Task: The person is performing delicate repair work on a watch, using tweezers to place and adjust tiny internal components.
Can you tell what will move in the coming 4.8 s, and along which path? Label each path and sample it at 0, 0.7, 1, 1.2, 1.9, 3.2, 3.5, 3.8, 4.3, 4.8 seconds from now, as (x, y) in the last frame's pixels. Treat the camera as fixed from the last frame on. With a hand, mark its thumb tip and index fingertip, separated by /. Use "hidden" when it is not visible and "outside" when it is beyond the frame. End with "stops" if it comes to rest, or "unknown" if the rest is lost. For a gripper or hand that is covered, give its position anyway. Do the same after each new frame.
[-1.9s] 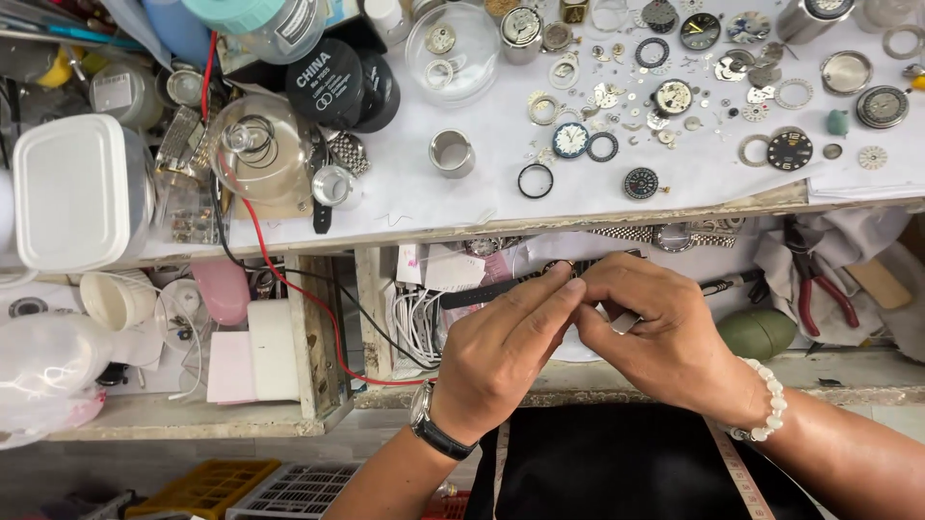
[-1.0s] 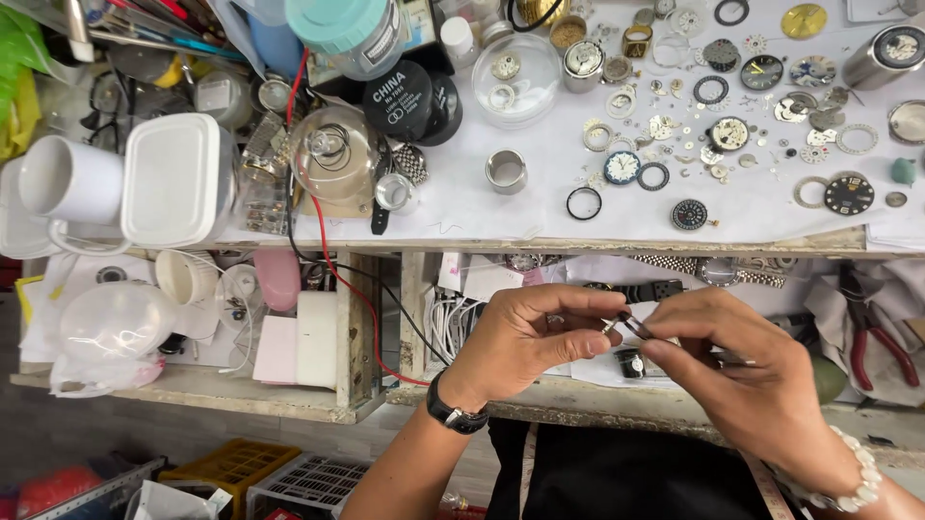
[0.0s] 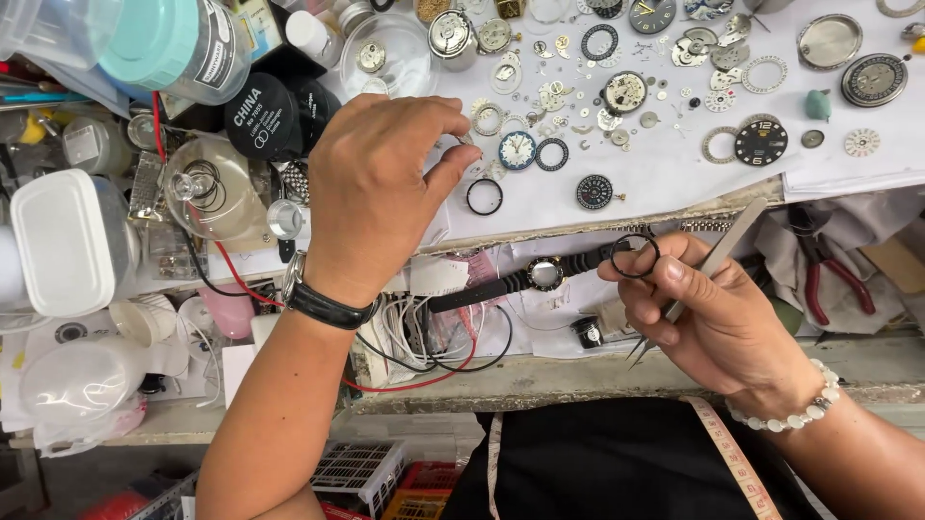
metal tweezers: (701, 274) (691, 289) (678, 294) (657, 309) (680, 302) (718, 346) (737, 350) (731, 340) (737, 356) (800, 383)
thin black spacer ring: (634, 256) (603, 280) (592, 303) (576, 309) (602, 286) (631, 334) (645, 345) (651, 345) (662, 340) (680, 345)
thin black spacer ring: (484, 196) (484, 196) (484, 196) (484, 196) (478, 198) (581, 337) (597, 348) (608, 355) (585, 336) (624, 357)
small brass watch movement: (482, 203) (455, 153) stops
left hand: (479, 149)/(459, 132) (526, 244)/(510, 210) (589, 319)/(582, 273) (583, 314)/(571, 283) (481, 206)/(475, 209) (592, 347)/(590, 319) (610, 361)/(603, 324) (628, 362)/(629, 336) (614, 355)/(600, 314) (643, 380)/(625, 367)
right hand: (664, 266)/(646, 271) (608, 306)/(620, 292) (596, 322)/(604, 291) (591, 325)/(581, 304) (602, 314)/(604, 304) (620, 339)/(616, 322) (641, 348)/(630, 335) (645, 355)/(633, 338) (651, 366)/(654, 322) (683, 365)/(692, 346)

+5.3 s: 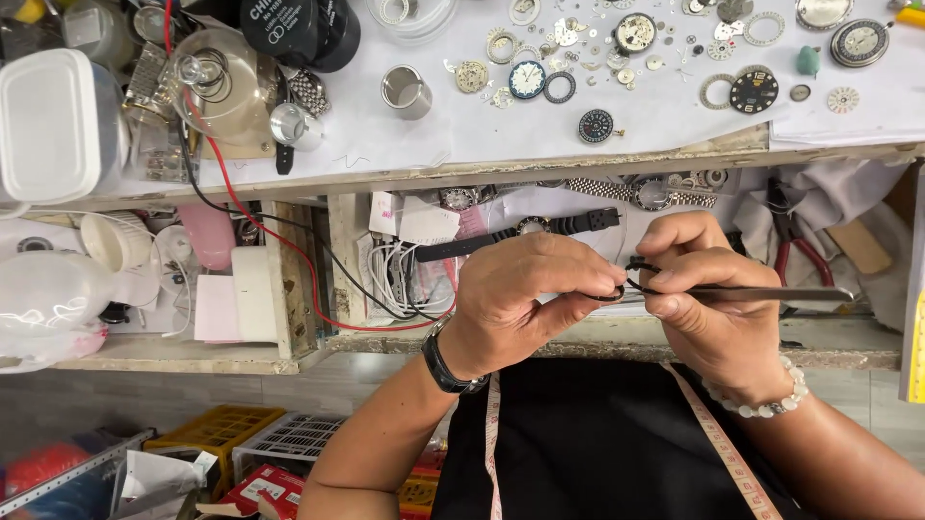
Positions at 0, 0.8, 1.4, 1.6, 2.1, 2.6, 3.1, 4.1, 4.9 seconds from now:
metal tweezers: (759, 295) (719, 277) (677, 291) (675, 289) (700, 329) (702, 338) (703, 341) (688, 315) hidden
thin black spacer ring: (645, 280) (623, 282) (583, 285) (584, 291) (598, 290) (605, 292) (605, 289) (568, 277) (322, 179)
thin black spacer ring: (603, 292) (590, 286) (545, 290) (549, 292) (571, 292) (576, 295) (577, 296) (535, 293) (289, 225)
left hand: (602, 299)/(608, 285) (599, 295)/(580, 272) (563, 293)/(544, 274) (564, 298)/(552, 284) (572, 301)/(577, 289) (582, 305)/(585, 289) (587, 296)/(590, 286) (530, 272)/(546, 278) (294, 192)/(292, 199)
right hand: (656, 304)/(661, 285) (636, 303)/(640, 286) (597, 304)/(600, 271) (596, 303)/(596, 280) (619, 300)/(616, 291) (620, 294)/(616, 286) (617, 297)/(619, 288) (602, 304)/(609, 264) (577, 326)/(575, 298)

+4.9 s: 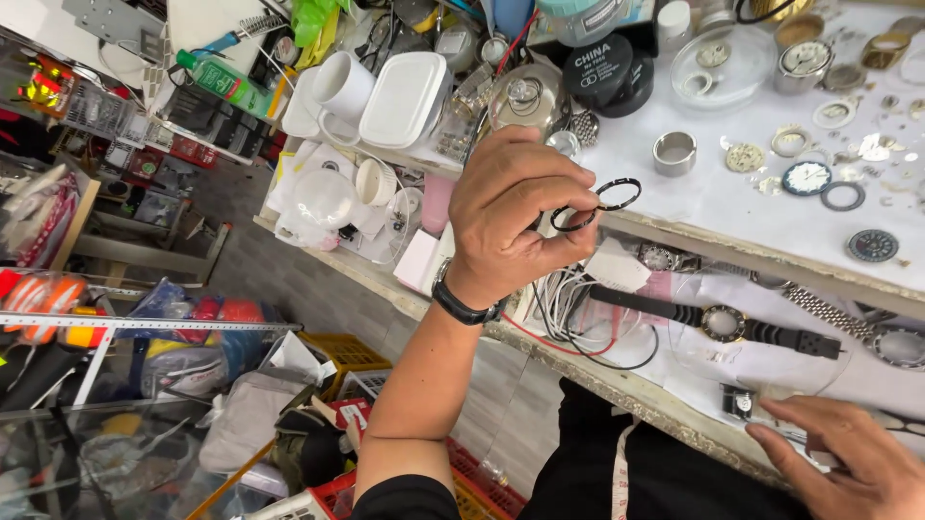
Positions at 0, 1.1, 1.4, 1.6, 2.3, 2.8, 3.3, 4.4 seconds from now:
metal tweezers: hidden hidden (896, 507) (843, 439) (876, 425) (870, 440) (871, 446) (890, 433)
thin black spacer ring: (617, 194) (642, 201) (693, 260) (727, 318) (764, 384) (756, 390) (758, 392) (771, 396)
thin black spacer ring: (574, 217) (592, 220) (643, 264) (677, 310) (728, 365) (724, 371) (725, 373) (743, 383)
left hand: (588, 195)/(590, 199) (615, 199)/(613, 202) (666, 254)/(665, 254) (700, 303)/(701, 301) (729, 376)/(738, 362) (726, 386)/(730, 369) (741, 397)/(738, 375) (755, 399)/(757, 384)
right hand: (751, 430)/(761, 402) (753, 427)/(753, 403) (761, 403)/(805, 370) (735, 367)/(757, 326) (771, 403)/(773, 391) (767, 415)/(773, 399) (765, 415)/(771, 398) (784, 418)/(780, 399)

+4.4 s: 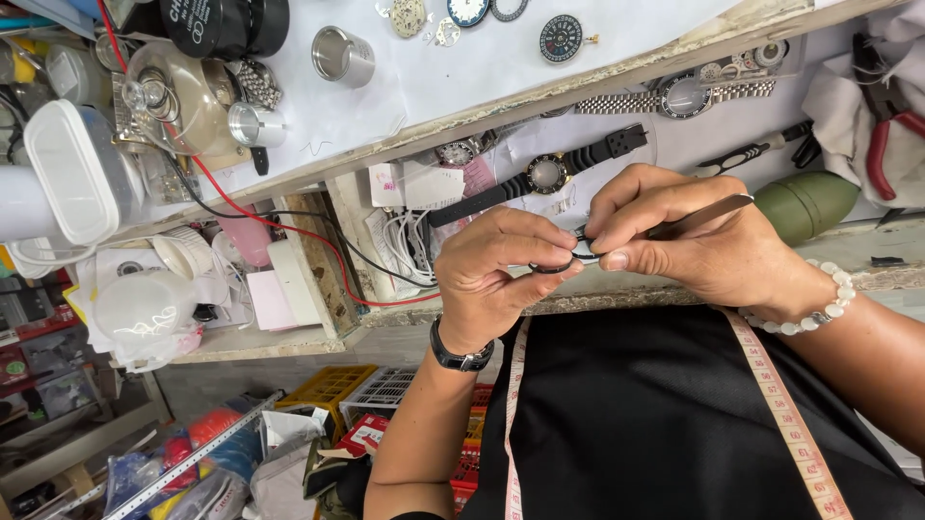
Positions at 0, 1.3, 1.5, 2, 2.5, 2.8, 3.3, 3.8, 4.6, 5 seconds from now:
metal tweezers: (694, 220) (692, 223) (694, 221) (691, 221) (689, 225) (669, 235) (657, 215) (644, 215) (642, 205) (642, 206)
thin black spacer ring: (590, 250) (585, 249) (586, 249) (588, 249) (589, 245) (581, 244) (509, 196) (368, 20) (399, 10) (399, 10)
thin black spacer ring: (551, 264) (546, 259) (546, 258) (552, 263) (553, 248) (544, 249) (480, 206) outside outside outside
left hand: (569, 273)/(563, 256) (574, 269)/(556, 256) (574, 270)/(557, 256) (572, 273)/(563, 258) (575, 258)/(568, 239) (566, 258)/(557, 237) (498, 204)/(480, 180) (385, 14)/outside outside outside
right hand: (610, 264)/(598, 248) (609, 266)/(594, 249) (610, 266)/(595, 251) (608, 265)/(599, 252) (607, 257)/(599, 241) (590, 254)/(582, 238) (573, 228)/(568, 210) (573, 229)/(563, 217) (577, 220)/(567, 210) (575, 220)/(567, 210)

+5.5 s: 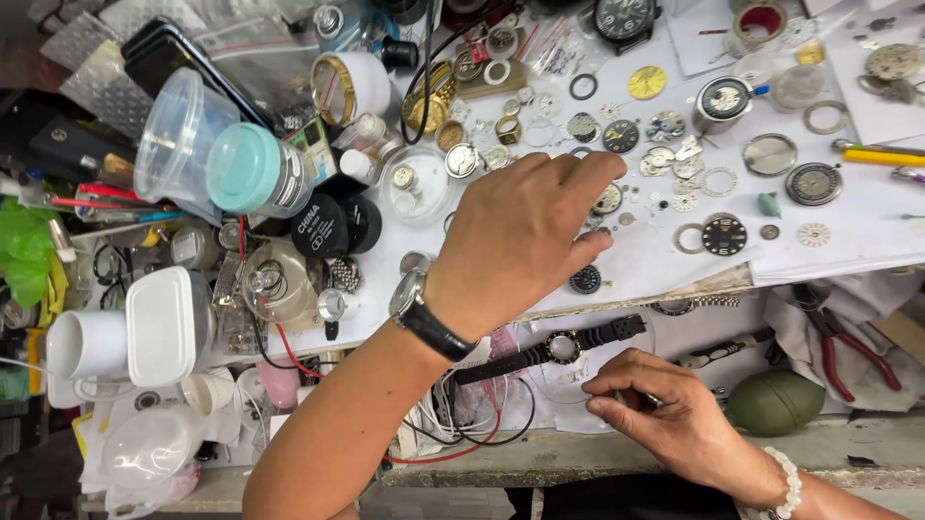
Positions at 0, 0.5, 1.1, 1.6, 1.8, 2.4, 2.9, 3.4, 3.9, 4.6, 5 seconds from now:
metal tweezers: (646, 399) (685, 389) (744, 374) (707, 331) (707, 334) (696, 343) (693, 348) (683, 354) (678, 364) (673, 366) (683, 368)
dark-rimmed silver watch movement: (607, 199) (607, 196) (602, 251) (599, 322) (601, 322) (592, 333) (592, 348) (612, 379) (612, 392) (614, 402) (607, 391)
left hand: (606, 242)/(602, 181) (605, 216)/(622, 159) (605, 262)/(623, 207) (582, 336)/(610, 287) (617, 358)/(583, 283) (590, 355)/(560, 287) (606, 373)/(567, 306) (616, 399)/(598, 340) (609, 395)/(597, 367) (605, 399)/(600, 392) (614, 398)/(590, 376)
right hand: (593, 404)/(586, 393) (598, 412)/(588, 404) (656, 363)/(657, 350) (621, 326)/(631, 313) (624, 330)/(636, 317) (622, 343)/(628, 324) (623, 352)/(629, 336) (633, 379)/(650, 362) (630, 389)/(678, 387) (628, 397)/(677, 391) (639, 394)/(666, 381)

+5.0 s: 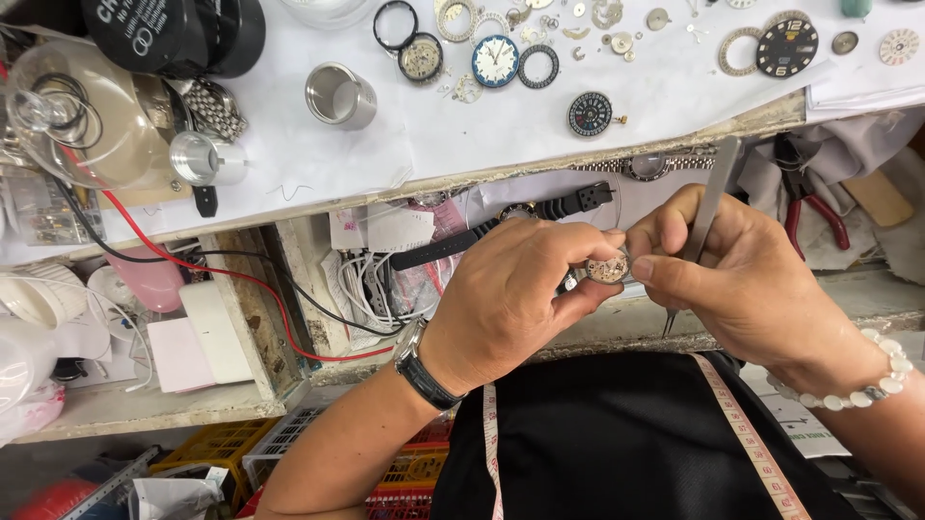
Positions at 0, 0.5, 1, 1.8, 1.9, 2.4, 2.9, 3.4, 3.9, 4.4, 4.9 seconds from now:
metal tweezers: (698, 235) (690, 236) (687, 232) (691, 229) (693, 229) (688, 228) (685, 215) stops
dark-rimmed silver watch movement: (607, 267) (607, 263) (600, 261) (601, 262) (605, 263) (600, 256) (601, 252) stops
left hand: (613, 275)/(603, 249) (625, 282)/(617, 226) (621, 277)/(605, 217) (620, 263)/(605, 227) (619, 261)/(611, 229) (618, 254)/(601, 219) (598, 245)/(630, 216) (613, 243)/(608, 214) (613, 244)/(599, 210) (623, 247)/(601, 206) (610, 239)/(613, 204)
right hand: (636, 269)/(675, 252) (631, 272)/(673, 253) (623, 268)/(666, 246) (625, 264)/(669, 244) (627, 262)/(676, 246) (628, 267)/(684, 249) (624, 252)/(668, 235) stops

